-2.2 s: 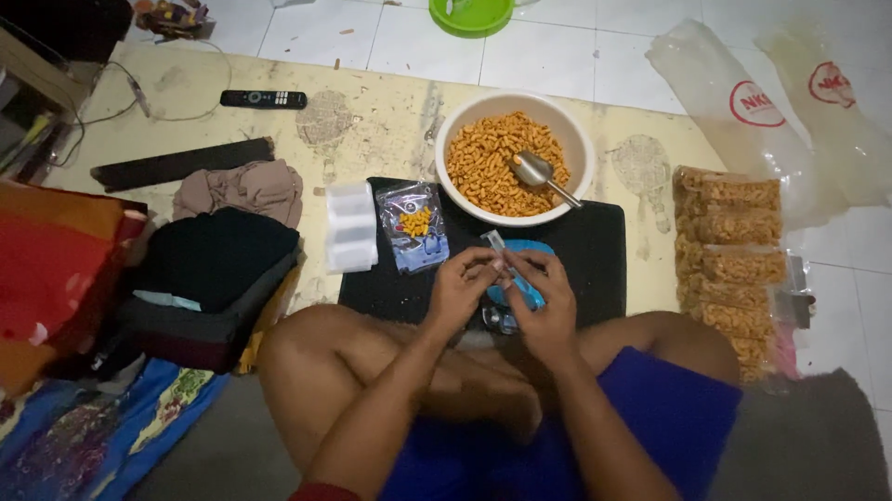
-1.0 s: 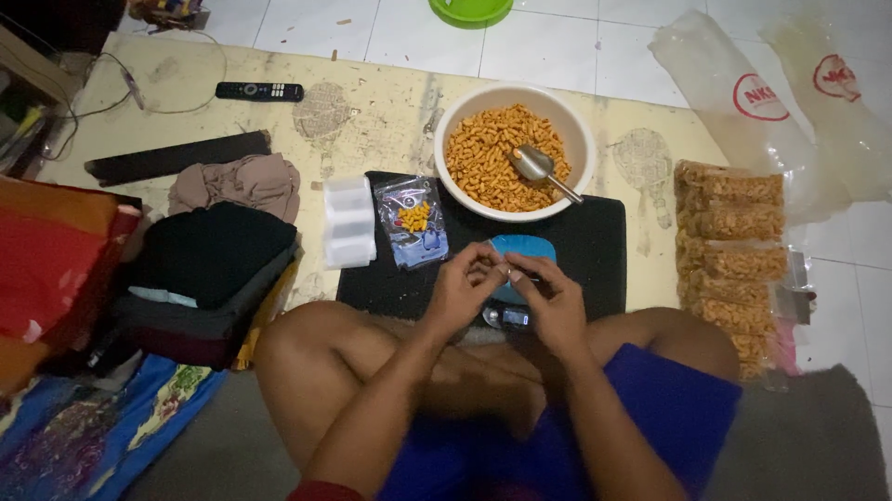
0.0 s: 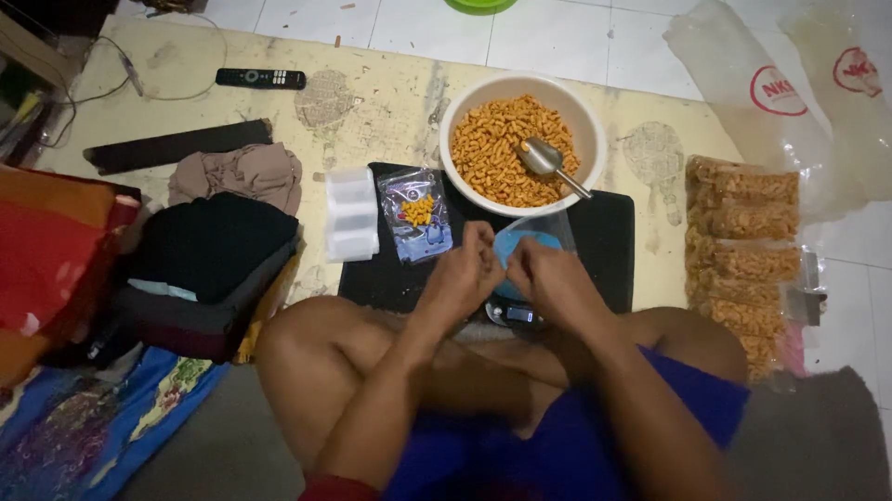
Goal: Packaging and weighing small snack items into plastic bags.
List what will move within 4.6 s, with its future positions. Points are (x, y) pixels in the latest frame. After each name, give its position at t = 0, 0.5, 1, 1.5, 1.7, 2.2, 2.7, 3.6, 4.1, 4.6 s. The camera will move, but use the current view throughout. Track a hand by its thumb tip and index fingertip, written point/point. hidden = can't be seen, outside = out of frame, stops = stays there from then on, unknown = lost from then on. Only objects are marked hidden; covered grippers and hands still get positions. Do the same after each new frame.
small clear plastic bag: (530, 242) (509, 274) (500, 291) (506, 282) (513, 275) (525, 253) (520, 254) (510, 249) (503, 253) (495, 252)
left hand: (498, 261)/(485, 237) (484, 249)/(486, 240) (488, 258)/(487, 254) (498, 264)/(504, 258) (485, 247)/(485, 236) (470, 244)/(471, 237) (486, 265)/(484, 216) (459, 234)/(468, 212) (482, 248)/(480, 213) (469, 236)/(460, 218)
right hand: (509, 264)/(524, 260) (523, 268)/(504, 256) (510, 301)/(494, 276) (510, 292)/(504, 286) (520, 283)/(518, 271) (559, 268)/(555, 253) (561, 264)/(545, 255) (552, 271)/(540, 265) (537, 276)/(519, 273) (524, 284)/(515, 275)

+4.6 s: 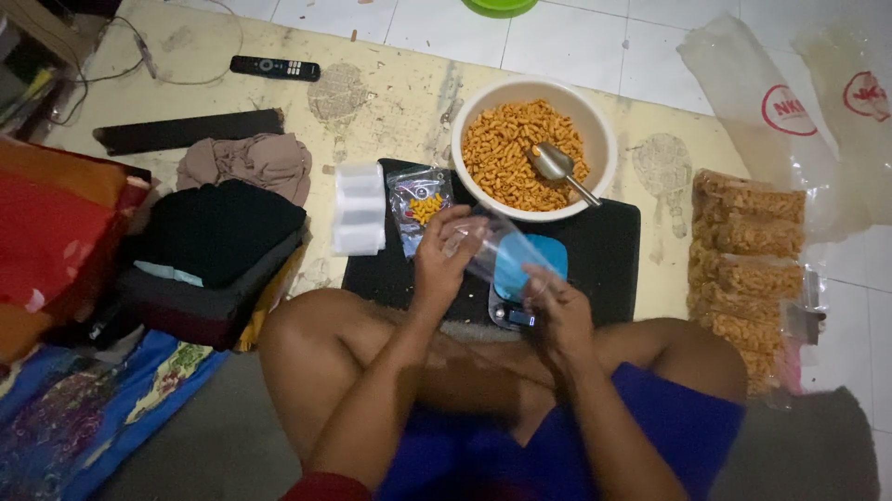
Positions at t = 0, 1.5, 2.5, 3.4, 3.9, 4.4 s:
small clear plastic bag: (505, 250) (532, 253) (523, 254) stops
left hand: (480, 233)/(471, 214) (478, 243)/(470, 229) (472, 235)/(468, 231) (468, 244)/(464, 243) (469, 246)/(467, 244) (469, 248)/(464, 222)
right hand: (532, 283)/(523, 274) (556, 273)/(554, 257) (536, 283)/(541, 265) (534, 283)/(536, 264) (546, 281)/(545, 265) (552, 280)/(548, 260)

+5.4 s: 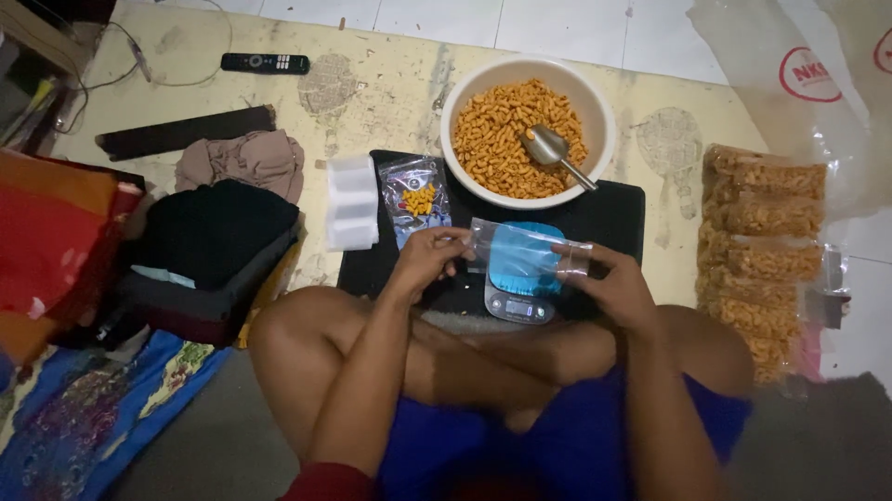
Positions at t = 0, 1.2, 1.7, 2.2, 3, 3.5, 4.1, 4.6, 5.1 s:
left hand: (464, 241)/(469, 236) (465, 238)/(461, 240) (464, 246)/(470, 238) (464, 244)/(469, 238) (477, 244)/(473, 237) (473, 246)/(473, 242) (474, 240)/(473, 233) (491, 256)/(491, 235) (484, 253)/(488, 247)
right hand: (560, 277)/(556, 251) (543, 281)/(543, 257) (566, 267)/(560, 247) (567, 271)/(558, 264) (571, 261)/(564, 249) (567, 261)/(560, 248) (571, 259)/(562, 251) (593, 245)/(567, 259) (595, 245)/(569, 257)

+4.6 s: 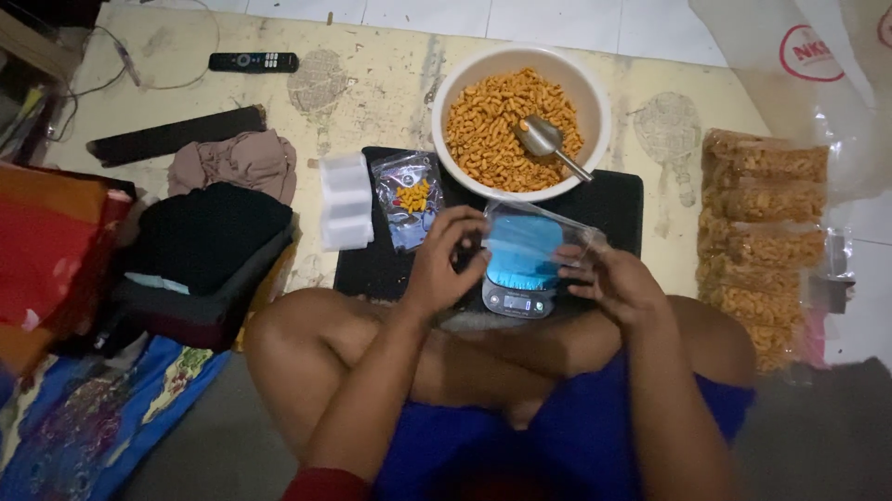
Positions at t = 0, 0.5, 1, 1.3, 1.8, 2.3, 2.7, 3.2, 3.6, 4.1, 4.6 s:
small clear plastic bag: (538, 242) (536, 242) (536, 242) (531, 247) (509, 248) (509, 268) (498, 261) (482, 224) (437, 194) (448, 180) (431, 180)
metal scoop: (545, 139) (545, 139) (545, 139) (545, 139) (545, 139) (545, 139) (545, 139) (537, 135) (541, 133) (557, 163) (543, 144)
left hand: (485, 251)/(484, 229) (477, 248)/(481, 242) (482, 254)/(486, 247) (473, 248)/(465, 215) (510, 273)/(504, 220) (503, 285)/(511, 228) (503, 275)/(502, 230) (498, 248)/(480, 199) (469, 163)/(443, 147) (475, 148)/(465, 137) (463, 170)/(434, 141)
right hand: (589, 236)/(563, 251) (591, 235)/(565, 249) (594, 235)/(569, 241) (578, 240)/(563, 246) (526, 251)/(513, 243) (494, 291)/(502, 283) (489, 286)/(496, 280) (547, 180)/(555, 169) (548, 136)/(569, 126) (566, 156)/(578, 149) (566, 130)/(569, 129)

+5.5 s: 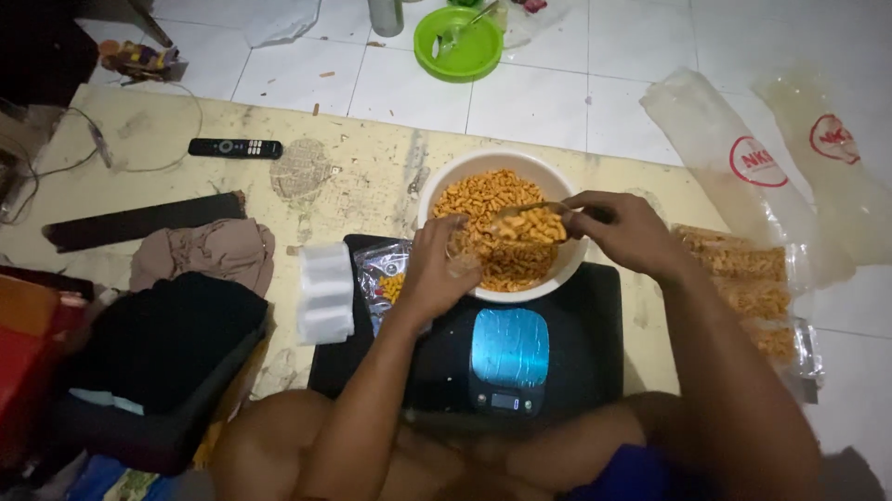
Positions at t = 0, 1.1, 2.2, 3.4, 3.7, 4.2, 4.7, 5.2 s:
small clear plastic bag: (460, 257) (437, 253) (444, 246) (469, 253) (467, 251) (399, 243) (391, 251) (427, 245)
metal scoop: (532, 224) (526, 203) (535, 243) (492, 228) (484, 223) (539, 232) (509, 258) (530, 244)
left hand: (477, 274)/(464, 220) (459, 264)/(436, 212) (461, 265)/(436, 218) (486, 276)/(462, 216) (485, 273)/(461, 214) (394, 220)/(378, 191) (416, 228)/(386, 194) (458, 245)/(438, 214)
right hand: (573, 221)/(561, 213) (552, 197)/(556, 183) (562, 232)/(561, 224) (522, 218)/(519, 209) (514, 209)/(514, 197) (561, 227)/(564, 221) (514, 245)/(530, 249) (563, 242)/(559, 236)

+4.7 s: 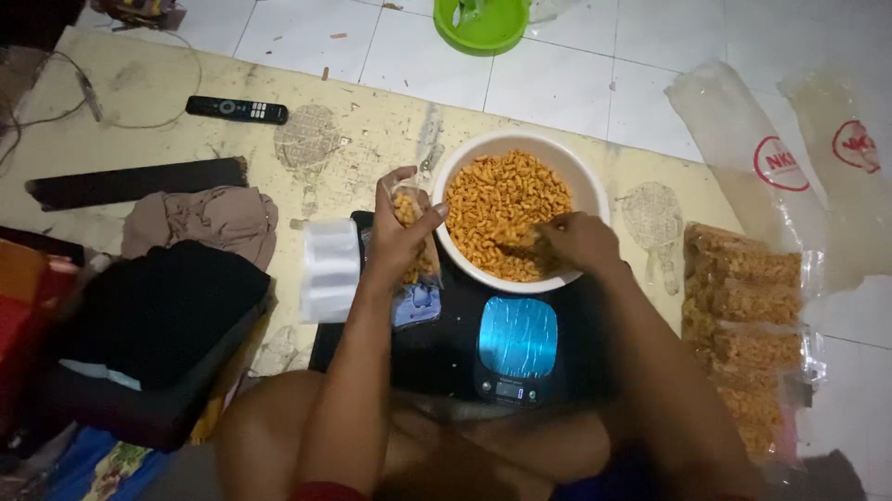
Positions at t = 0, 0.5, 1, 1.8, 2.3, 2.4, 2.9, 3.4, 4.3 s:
small clear plastic bag: (415, 230) (454, 226) (487, 234) (490, 235) (489, 230) (489, 232) (482, 223) (461, 221) (531, 293)
metal scoop: (530, 244) (555, 232) (548, 209) (535, 209) (544, 209) (536, 212) (536, 199) (557, 210) (537, 230)
left hand: (445, 208)/(414, 168) (488, 228)/(466, 194) (512, 251)/(491, 206) (506, 249)/(490, 203) (512, 244)/(489, 202) (511, 247)/(488, 201) (511, 242)/(482, 200) (495, 215)/(469, 194) (513, 272)/(470, 197)
right hand: (534, 231)/(548, 236) (588, 231)/(582, 225) (598, 199)/(584, 193) (562, 197)/(565, 182) (586, 200)/(578, 186) (575, 199)/(569, 181) (574, 190)/(571, 173) (572, 228)/(582, 215) (509, 331)/(516, 295)

